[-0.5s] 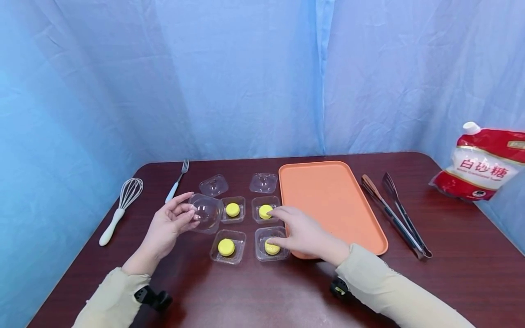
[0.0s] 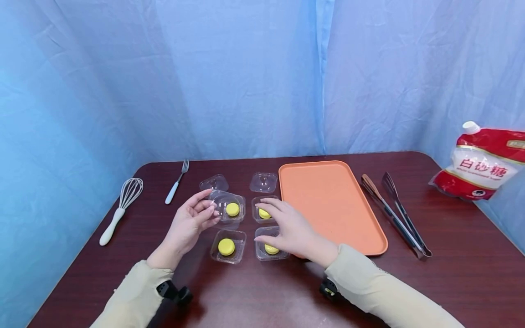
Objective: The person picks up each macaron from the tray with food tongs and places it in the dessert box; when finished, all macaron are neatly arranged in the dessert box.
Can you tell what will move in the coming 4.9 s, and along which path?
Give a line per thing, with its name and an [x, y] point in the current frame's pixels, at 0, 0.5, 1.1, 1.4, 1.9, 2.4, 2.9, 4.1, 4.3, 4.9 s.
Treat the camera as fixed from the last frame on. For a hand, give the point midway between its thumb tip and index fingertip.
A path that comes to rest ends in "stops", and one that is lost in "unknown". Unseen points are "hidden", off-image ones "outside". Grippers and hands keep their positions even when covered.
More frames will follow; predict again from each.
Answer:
clear plastic dome lid: [225, 208] [242, 209] [249, 213] [249, 214] [245, 221] [233, 233] [226, 237] [226, 245] stops
left hand: [219, 199] [237, 199] [245, 201] [246, 204] [241, 220] [234, 230] [227, 235] [228, 244] stops
right hand: [260, 221] [254, 218] [258, 216] [258, 217] [254, 222] [243, 230] [235, 236] [234, 245] stops

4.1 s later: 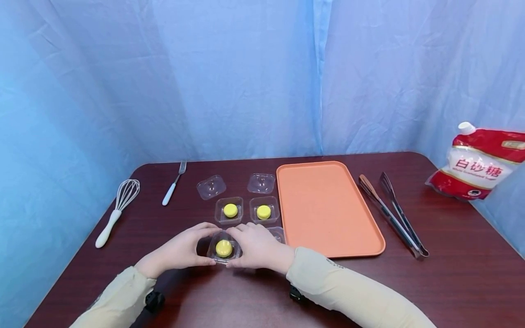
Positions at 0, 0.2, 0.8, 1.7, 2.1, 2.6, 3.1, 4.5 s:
left hand: [226, 245] [225, 248] [225, 249] [222, 244] [216, 225] [211, 206] [212, 196] [214, 198]

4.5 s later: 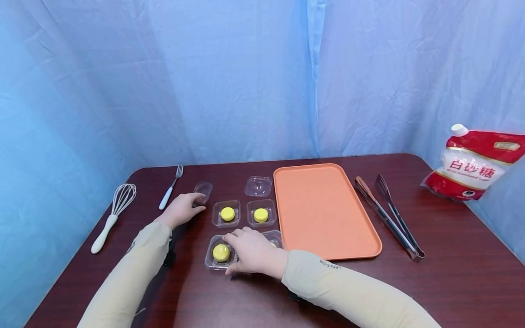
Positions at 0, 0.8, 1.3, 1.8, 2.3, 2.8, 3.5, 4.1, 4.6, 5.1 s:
clear plastic dome lid: [202, 192] [195, 196] [192, 197] [196, 196] [206, 198] [217, 205] [230, 215] [231, 216] [229, 210] [228, 206]
left hand: [211, 201] [201, 195] [191, 192] [192, 190] [201, 191] [209, 198] [223, 204] [228, 202] [232, 211] [229, 206]
right hand: [230, 254] [230, 254] [228, 251] [232, 239] [238, 226] [241, 216] [239, 220] [241, 220] [241, 210] [236, 205]

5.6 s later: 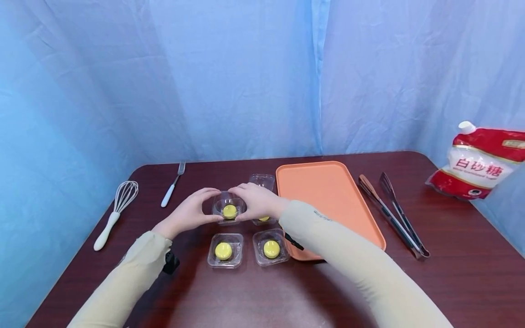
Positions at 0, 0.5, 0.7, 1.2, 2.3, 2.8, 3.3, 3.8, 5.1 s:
right hand: [237, 205] [235, 210] [235, 211] [236, 210] [235, 211] [235, 210] [248, 199] [266, 187] [265, 189]

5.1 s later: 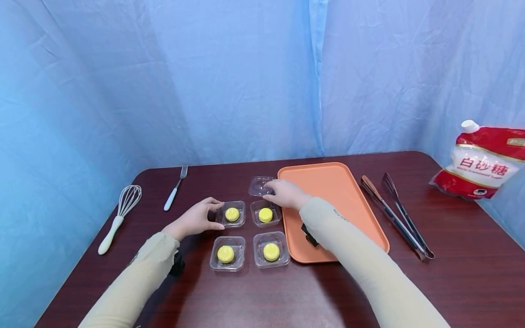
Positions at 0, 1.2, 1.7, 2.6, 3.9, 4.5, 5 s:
clear plastic dome lid: [262, 186] [266, 190] [266, 184] [260, 188] [263, 194] [264, 204] [266, 211]
left hand: [230, 214] [229, 213] [232, 197] [260, 192] [265, 194] [266, 204] [267, 211]
right hand: [267, 191] [272, 189] [272, 179] [274, 175] [274, 193] [273, 203] [274, 210]

